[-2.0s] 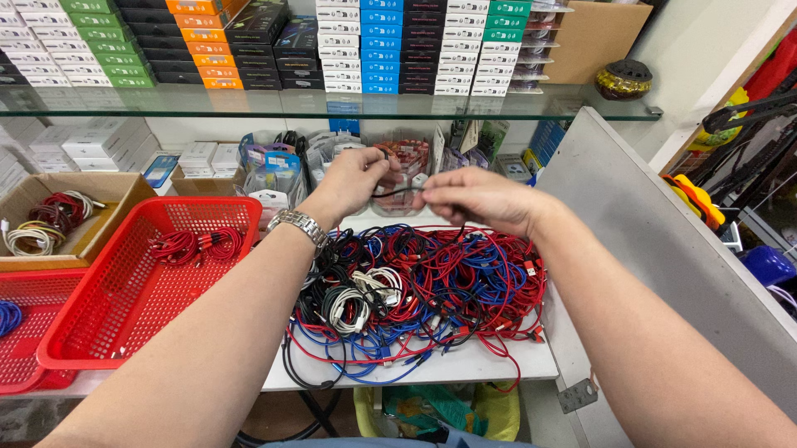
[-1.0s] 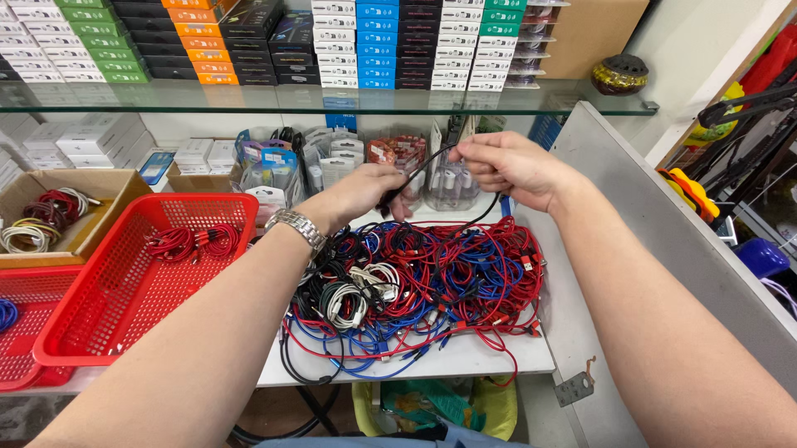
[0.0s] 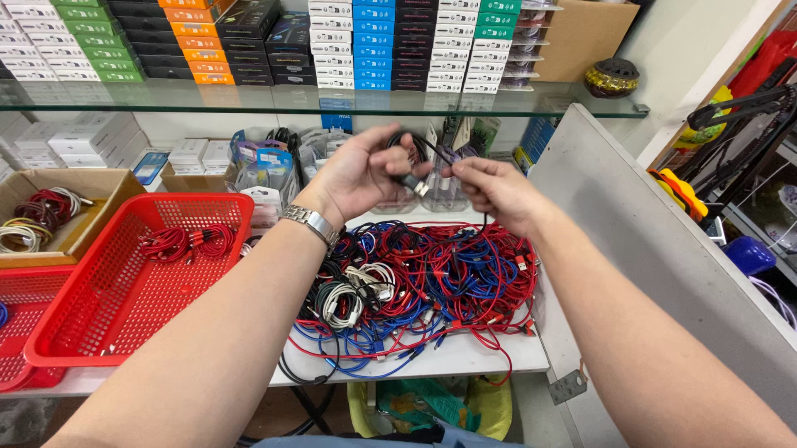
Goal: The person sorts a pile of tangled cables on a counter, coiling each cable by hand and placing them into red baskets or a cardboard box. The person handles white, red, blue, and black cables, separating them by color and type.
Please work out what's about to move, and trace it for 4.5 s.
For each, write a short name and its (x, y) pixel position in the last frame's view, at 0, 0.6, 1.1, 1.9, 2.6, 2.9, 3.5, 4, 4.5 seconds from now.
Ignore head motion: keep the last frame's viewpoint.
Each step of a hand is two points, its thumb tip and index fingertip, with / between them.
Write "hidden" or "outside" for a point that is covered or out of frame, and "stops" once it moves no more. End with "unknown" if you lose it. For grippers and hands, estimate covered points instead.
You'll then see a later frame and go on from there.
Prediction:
black USB cable: (413, 162) (415, 221) (400, 215) (395, 174) (418, 210) (422, 181) (404, 185) (419, 174) (429, 185)
left hand: (396, 124)/(405, 141) (417, 232)/(400, 234) (397, 184)/(397, 200) (369, 148)/(379, 153) (421, 182)/(427, 205) (398, 150)/(405, 161) (387, 157)/(397, 162) (416, 159)/(424, 170) (418, 183)/(416, 193)
right hand: (455, 167)/(442, 174) (462, 212)/(459, 220) (527, 149)/(492, 177) (516, 172)/(508, 167) (468, 158)/(461, 161) (446, 191)/(444, 189) (423, 202)/(417, 203) (430, 191)/(423, 196) (472, 203)/(462, 192)

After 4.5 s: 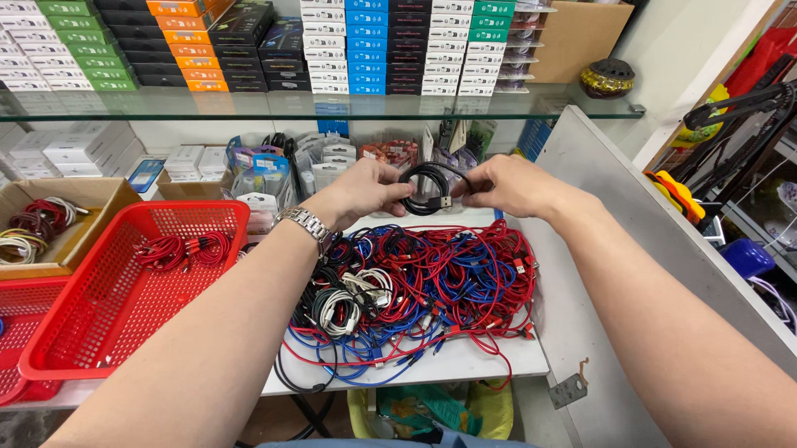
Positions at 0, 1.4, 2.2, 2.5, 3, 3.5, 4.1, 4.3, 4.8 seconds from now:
black USB cable: (426, 188) (423, 196) (414, 177) (396, 196) (328, 186) (304, 172) (204, 178) (185, 192) (127, 211)
left hand: (414, 187)/(413, 196) (411, 196)/(406, 199) (407, 180)/(410, 184) (386, 195)/(381, 199) (319, 189)/(320, 197) (286, 172)/(288, 183) (186, 179)/(188, 182) (170, 192)/(175, 198) (95, 214)/(108, 214)
right hand: (470, 206)/(460, 195) (464, 166)/(455, 179) (428, 180)/(424, 192) (405, 205)/(402, 201) (339, 181)/(347, 169) (342, 172)/(350, 170) (238, 167)/(252, 154) (198, 169)/(205, 156) (141, 195)/(141, 197)

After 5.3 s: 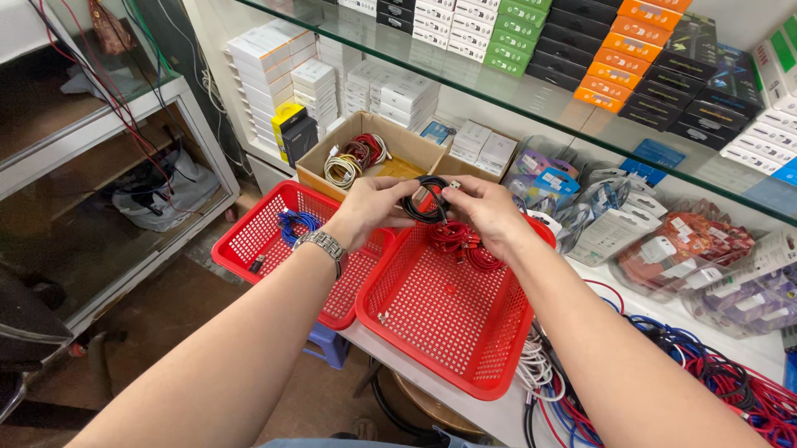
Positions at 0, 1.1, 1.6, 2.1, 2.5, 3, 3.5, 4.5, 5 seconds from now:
black USB cable: (426, 199) (418, 193) (462, 198) (459, 232) (414, 200) (339, 161) (331, 159) (410, 219) (410, 219)
black USB cable: hidden hidden hidden hidden hidden hidden hidden (600, 332) (695, 290)
left hand: (411, 190)/(414, 190) (411, 181)/(411, 180) (440, 184)/(434, 183) (463, 198)/(442, 220) (414, 171)/(410, 182) (326, 172)/(334, 175) (331, 166)/(342, 173) (575, 295)/(572, 292) (654, 290)/(658, 293)
right hand: (445, 189)/(435, 180) (465, 177)/(460, 170) (466, 206)/(476, 197) (457, 222)/(452, 209) (420, 200)/(420, 186) (355, 172)/(366, 158) (346, 177)/(362, 170) (609, 352)/(626, 355) (756, 284)/(734, 288)

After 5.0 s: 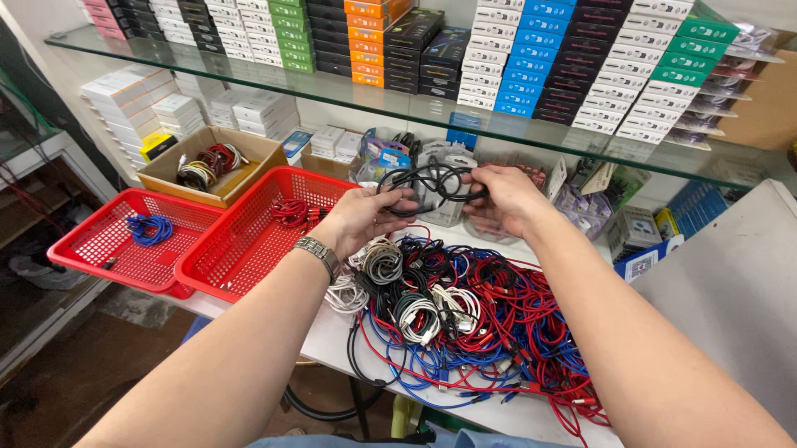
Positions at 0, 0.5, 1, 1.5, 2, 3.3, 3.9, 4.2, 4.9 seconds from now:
black USB cable: (432, 187) (372, 224) (377, 207) (461, 194) (471, 169) (450, 199) (405, 194) (411, 191) (389, 179)
left hand: (395, 191)/(406, 194) (355, 180)/(372, 199) (364, 149)/(373, 166) (379, 194)/(377, 222) (336, 179)/(330, 195) (428, 212)/(424, 221) (372, 165)/(385, 168) (298, 191)/(311, 189) (366, 156)/(374, 172)
right hand: (474, 174)/(466, 182) (398, 219)/(394, 217) (390, 210)/(387, 207) (513, 150)/(506, 154) (540, 126)/(535, 130) (485, 114)/(473, 123) (416, 174)/(413, 185) (533, 145)/(521, 148) (413, 204)/(409, 214)

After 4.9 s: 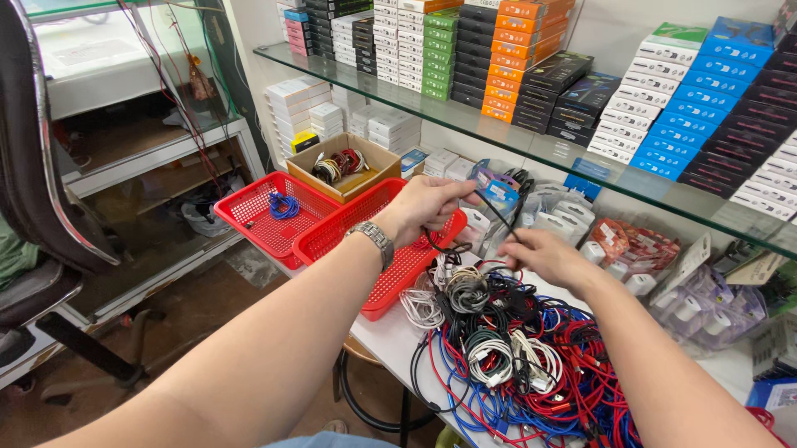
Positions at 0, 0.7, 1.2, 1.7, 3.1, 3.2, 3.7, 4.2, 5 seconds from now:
black USB cable: (488, 214) (497, 255) (507, 229) (533, 231) (274, 203) (259, 210) (235, 215) (178, 198) (260, 216)
left hand: (473, 188)/(477, 205) (489, 222)/(481, 213) (428, 222)/(427, 227) (508, 207)/(512, 219) (207, 193)/(216, 191) (189, 196)/(199, 193) (197, 194)/(227, 195) (113, 188)/(128, 186) (248, 217)/(259, 236)
right hand: (505, 245)/(498, 253) (480, 232)/(485, 231) (583, 178)/(564, 188) (549, 205)/(542, 225) (320, 213)/(318, 229) (309, 222)/(313, 240) (305, 207)/(314, 220) (282, 194)/(279, 214) (278, 196)/(280, 210)

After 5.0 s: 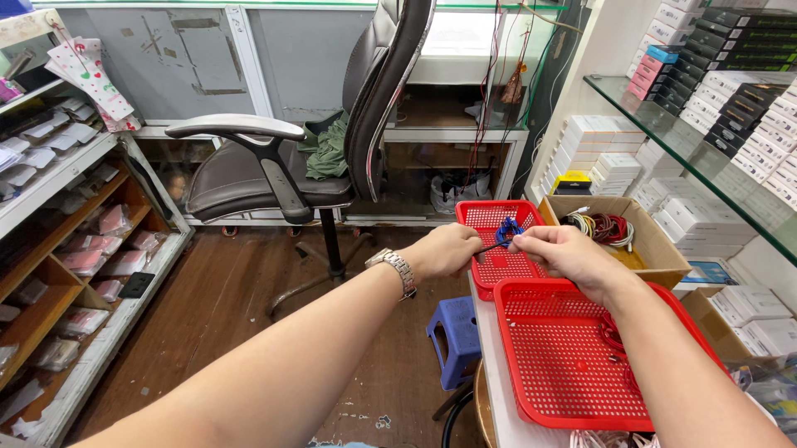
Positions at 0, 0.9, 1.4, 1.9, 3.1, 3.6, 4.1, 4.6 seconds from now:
black USB cable: (488, 248) (445, 235) (467, 253) (461, 208) (455, 218) (485, 223) (458, 217) (523, 238)
left hand: (479, 243)/(476, 263) (432, 182)/(433, 183) (489, 226)/(483, 244) (452, 173)/(462, 169) (465, 188)/(461, 191) (479, 188)/(476, 201) (462, 200)/(456, 204) (510, 204)/(517, 218)
right hand: (516, 241)/(509, 254) (489, 264)/(479, 280) (524, 234)/(518, 245) (465, 251)/(453, 264) (464, 278)/(452, 282) (527, 241)/(521, 240) (496, 247)/(472, 256) (605, 247)/(591, 246)

